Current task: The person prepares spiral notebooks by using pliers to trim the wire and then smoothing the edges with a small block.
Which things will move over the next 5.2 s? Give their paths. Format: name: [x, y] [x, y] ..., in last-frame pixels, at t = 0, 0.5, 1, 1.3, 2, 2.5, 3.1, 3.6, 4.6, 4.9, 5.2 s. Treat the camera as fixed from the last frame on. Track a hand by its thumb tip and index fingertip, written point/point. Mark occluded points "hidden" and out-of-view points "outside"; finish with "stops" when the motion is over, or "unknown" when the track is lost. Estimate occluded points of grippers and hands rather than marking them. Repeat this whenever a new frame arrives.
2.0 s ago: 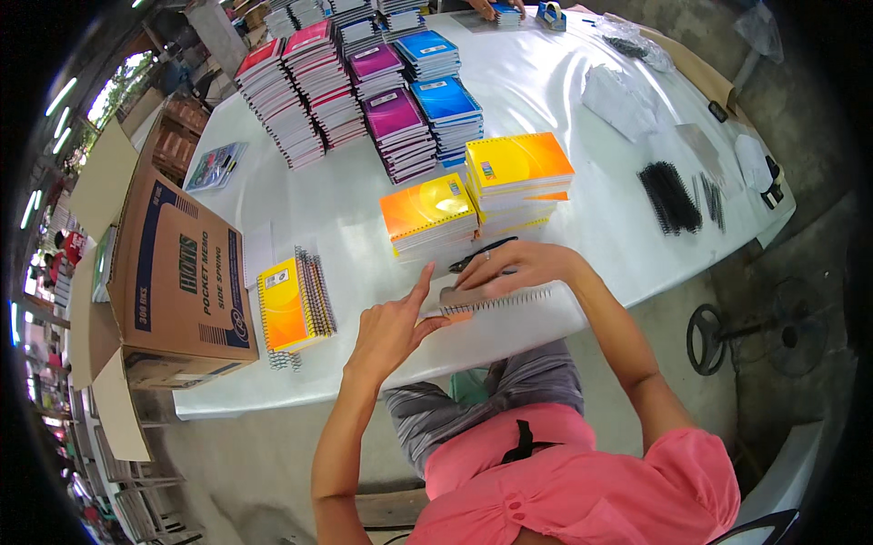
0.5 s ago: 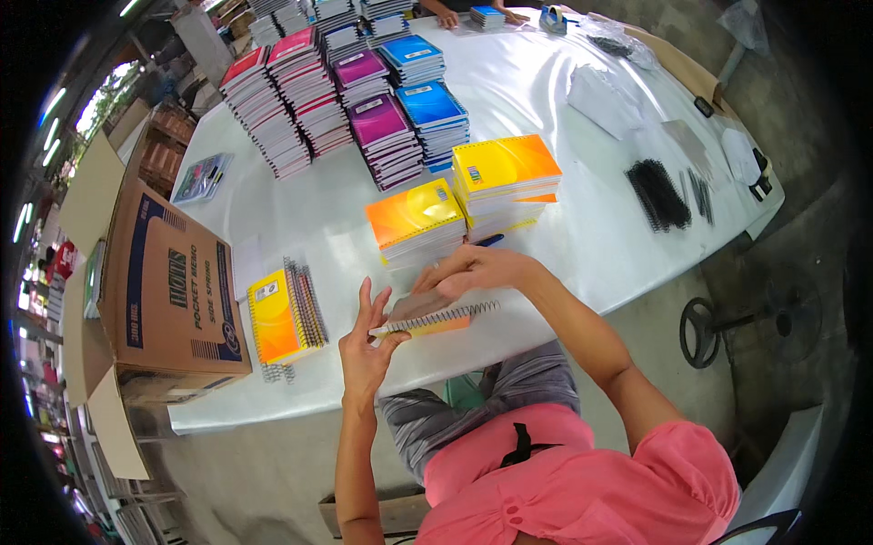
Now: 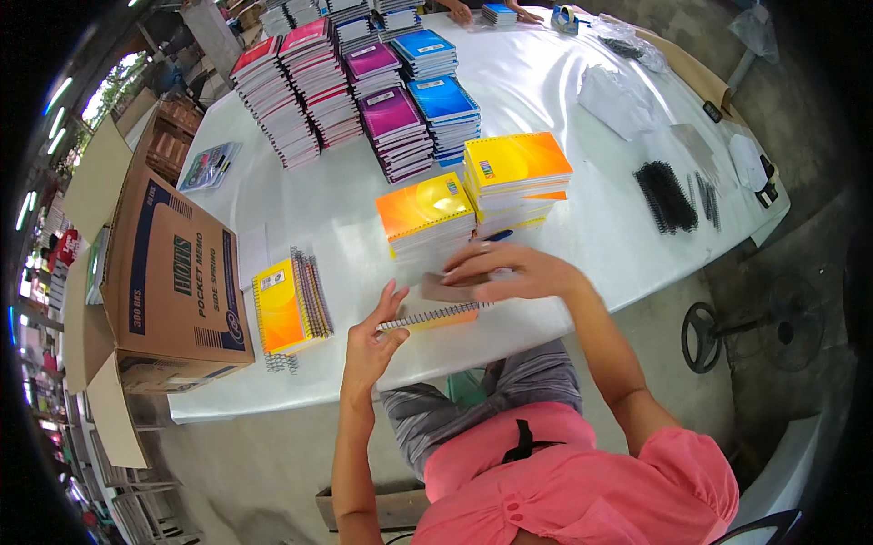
small brown block: [447, 287] [561, 241] [595, 247] stops
blue-handled pliers: [491, 240] [491, 240] [491, 240] [491, 240] [469, 294] [438, 341] [472, 273] [489, 269] stops
yellow-orange notebook: [431, 319] [434, 319] [409, 324] [405, 324] [403, 291] [403, 289] [267, 270] [277, 296] [280, 305] stops
yellow-orange notebook: [423, 207] [423, 207] [423, 207] [423, 207] [423, 207] [423, 207] [423, 207] [423, 207] [418, 235] [436, 316] [430, 317]
black spiral wire coil: [436, 315] [437, 312] [433, 309] [434, 309] [418, 295] [416, 290] [275, 268] [298, 291] stops
left hand: [414, 332]/[383, 278] [407, 328]/[398, 285] [407, 328]/[401, 289] [408, 334]/[406, 298] [421, 327]/[395, 293] [418, 328]/[392, 292] [287, 304]/[256, 272] [328, 328]/[287, 300] [438, 294]/[415, 249] [419, 331]/[423, 297] [416, 328]/[397, 278]
right hand: [474, 301]/[452, 285] [552, 265]/[557, 239] [413, 322]/[411, 311] [414, 325]/[408, 314] [480, 310]/[475, 286] [439, 352]/[435, 327] [457, 294]/[449, 268] [421, 299]/[412, 280] [440, 252]/[446, 223] [464, 315]/[465, 292] [457, 318]/[454, 303]

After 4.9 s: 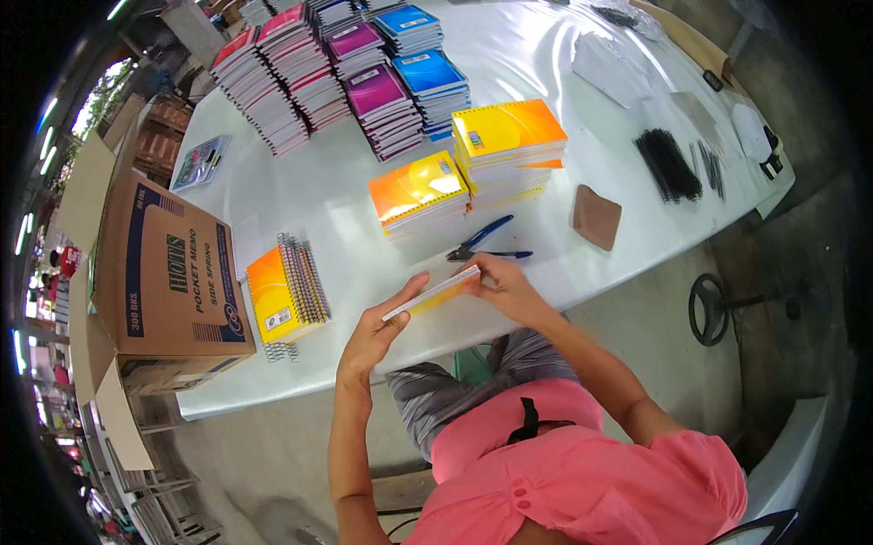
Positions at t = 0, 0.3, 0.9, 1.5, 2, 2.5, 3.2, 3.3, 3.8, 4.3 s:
small brown block: [596, 217] [596, 217] [596, 217] [596, 217] [596, 217] [596, 217] [595, 216] [590, 216] [479, 267] [460, 270]
yellow-orange notebook: [432, 294] [426, 296] [443, 283] [435, 288] [447, 285] [445, 287] [452, 311] [451, 313] [437, 301] [426, 301]
black spiral wire coil: hidden hidden hidden hidden [499, 262] [485, 272] [527, 311] [522, 316] [516, 293] [494, 292]
left hand: [414, 312]/[419, 275] [412, 308]/[391, 258] [455, 285]/[456, 245] [452, 285]/[446, 242] [463, 284]/[458, 240] [471, 284]/[465, 238] [481, 322]/[495, 286] [480, 323]/[492, 274] [463, 311]/[441, 239] [447, 307]/[424, 242]
right hand: [462, 292]/[462, 268] [456, 296]/[451, 280] [652, 141]/[666, 137] [632, 136]/[627, 127] [492, 276]/[479, 262] [496, 275]/[487, 268] [591, 241]/[586, 207] [590, 245]/[578, 215] [496, 281]/[462, 271] [484, 277]/[451, 268]

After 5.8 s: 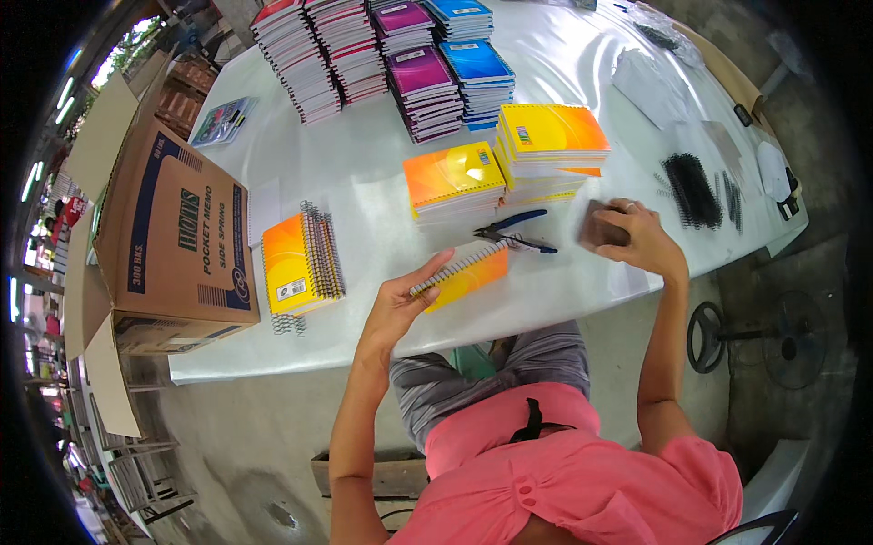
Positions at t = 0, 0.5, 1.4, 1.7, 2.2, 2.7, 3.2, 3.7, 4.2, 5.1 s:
small brown block: [603, 228] [619, 237] stops
blue-handled pliers: [509, 233] [498, 242] [478, 282] [511, 241] [528, 234] stops
yellow-orange notebook: [464, 275] [429, 257] [377, 239] [271, 245] [259, 245] [287, 265] stops
yellow-orange notebook: [453, 174] [453, 174] [453, 174] [453, 174] [453, 174] [453, 174] [436, 194] [459, 279] [467, 276] [472, 285]
black spiral wire coil: [461, 266] [426, 252] [397, 237] [275, 230] [297, 244] [314, 254] [305, 254] [305, 254] hidden hidden
left hand: [446, 291]/[441, 249] [421, 286]/[403, 244] [365, 286]/[363, 237] [272, 265]/[246, 227] [229, 249]/[223, 229] [274, 274]/[255, 252] [460, 277]/[437, 226] [443, 292]/[422, 242] [485, 274]/[495, 235] [488, 280]/[498, 238]
right hand: [596, 252]/[591, 221] [505, 268]/[494, 238] [473, 295]/[459, 277] [504, 255]/[505, 218] [299, 261]/[272, 251] [452, 206]/[430, 182] [463, 218]/[462, 194] [486, 285]/[484, 268] [616, 199]/[613, 190] [529, 262]/[530, 250]

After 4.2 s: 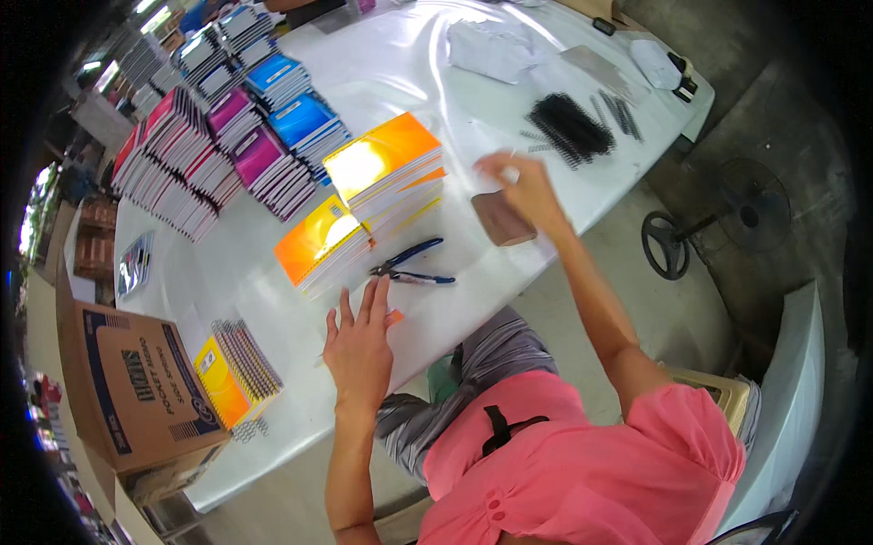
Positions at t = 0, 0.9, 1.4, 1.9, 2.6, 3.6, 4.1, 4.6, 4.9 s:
small brown block: [502, 218] [502, 218] [502, 218] [502, 218] [502, 218] [403, 306] [377, 331] [373, 320] [363, 316]
yellow-orange notebook: [374, 324] [382, 330] [380, 332] [381, 332] [385, 340] [380, 337] [362, 347] [361, 345] [364, 337]
black spiral wire coil: hidden [454, 267] [428, 294] [440, 272] [450, 329] [421, 311] [429, 336] [421, 315] [395, 323]
left hand: [390, 315]/[382, 276] [395, 319]/[386, 277] [397, 319]/[386, 279] [407, 318]/[395, 284] [414, 333]/[412, 303] [404, 340]/[357, 281] [384, 347]/[340, 291] [380, 347]/[336, 288] [371, 351]/[328, 288]
right hand: [493, 180]/[486, 174] [421, 288]/[417, 277] [422, 309]/[416, 302] [422, 301]/[412, 290] [450, 303]/[435, 288] [415, 305]/[391, 305] [395, 318]/[373, 317] [389, 316]/[375, 305] [378, 315]/[358, 307]

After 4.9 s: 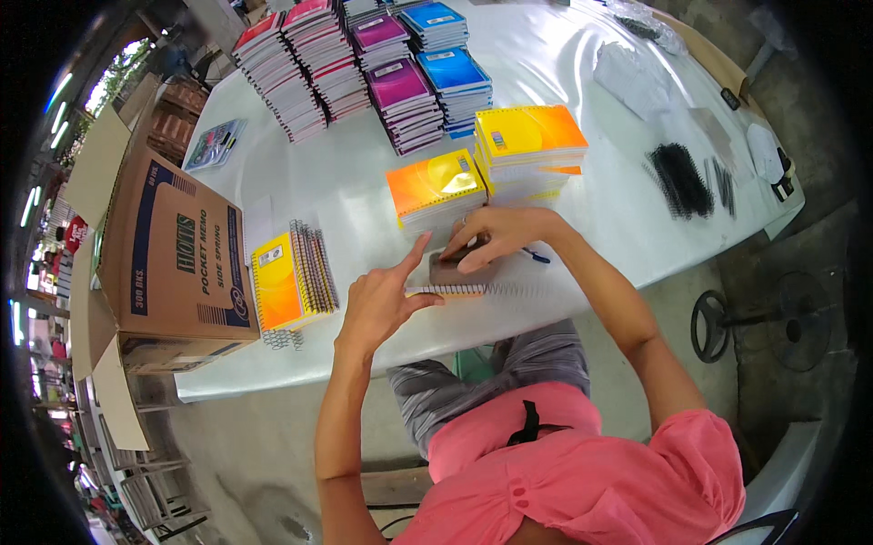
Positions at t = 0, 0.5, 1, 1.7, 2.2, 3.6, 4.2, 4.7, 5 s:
small brown block: [458, 270] [451, 260] [435, 275] [419, 285] [611, 220] stops
blue-handled pliers: [521, 249] [521, 249] [521, 249] [521, 249] [521, 249] [444, 306] [432, 305] [463, 277] [494, 252]
yellow-orange notebook: [436, 293] [444, 285] [445, 290] [442, 296] [458, 290] [410, 258] [404, 262] [348, 255] [273, 271]
black spiral wire coil: [477, 289] [472, 274] [467, 284] [466, 290] [466, 285] [416, 257] [408, 257] [362, 247] [293, 263]
left hand: [439, 308]/[420, 234] [433, 296]/[392, 231] [429, 295]/[387, 237] [436, 302]/[388, 243] [439, 309]/[434, 265] [402, 301]/[390, 252] [406, 295]/[383, 253] [347, 286]/[329, 245] [303, 298]/[276, 263]
right hand: [467, 275]/[444, 262] [464, 263]/[441, 259] [438, 269]/[427, 264] [435, 284]/[428, 272] [604, 240]/[607, 214] [459, 326]/[431, 298] [452, 322]/[424, 296] [466, 290]/[449, 280] [504, 262]/[493, 238]

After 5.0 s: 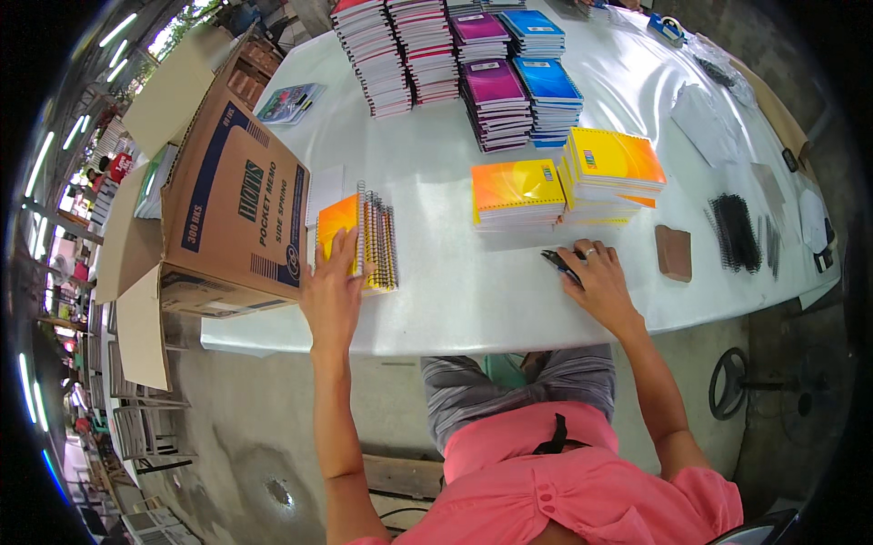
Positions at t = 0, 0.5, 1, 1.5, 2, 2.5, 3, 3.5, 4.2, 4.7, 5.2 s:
blue-handled pliers: [565, 264] [596, 264] stops
yellow-orange notebook: [517, 185] [517, 185] [517, 185] [517, 185] [519, 193] [517, 185] [511, 194] [510, 193] [512, 191] [516, 182] [529, 230]
left hand: [366, 268]/[347, 228] [344, 244]/[323, 221] [333, 248]/[322, 222] [481, 283]/[474, 236] [508, 289]/[495, 243] [494, 261]/[467, 216] [484, 227]/[455, 186] [481, 219]/[457, 184] [486, 217]/[459, 183] [496, 220]/[452, 179] [515, 260]/[510, 215]
right hand: [567, 276]/[562, 250] [552, 272]/[550, 245] [538, 224]/[526, 202] [527, 219]/[518, 205] [522, 227]/[513, 209] [516, 208]/[511, 199] [510, 220]/[507, 204] [516, 213]/[513, 206] [520, 210]/[510, 198] [514, 207]/[502, 185] [572, 225]/[593, 185]

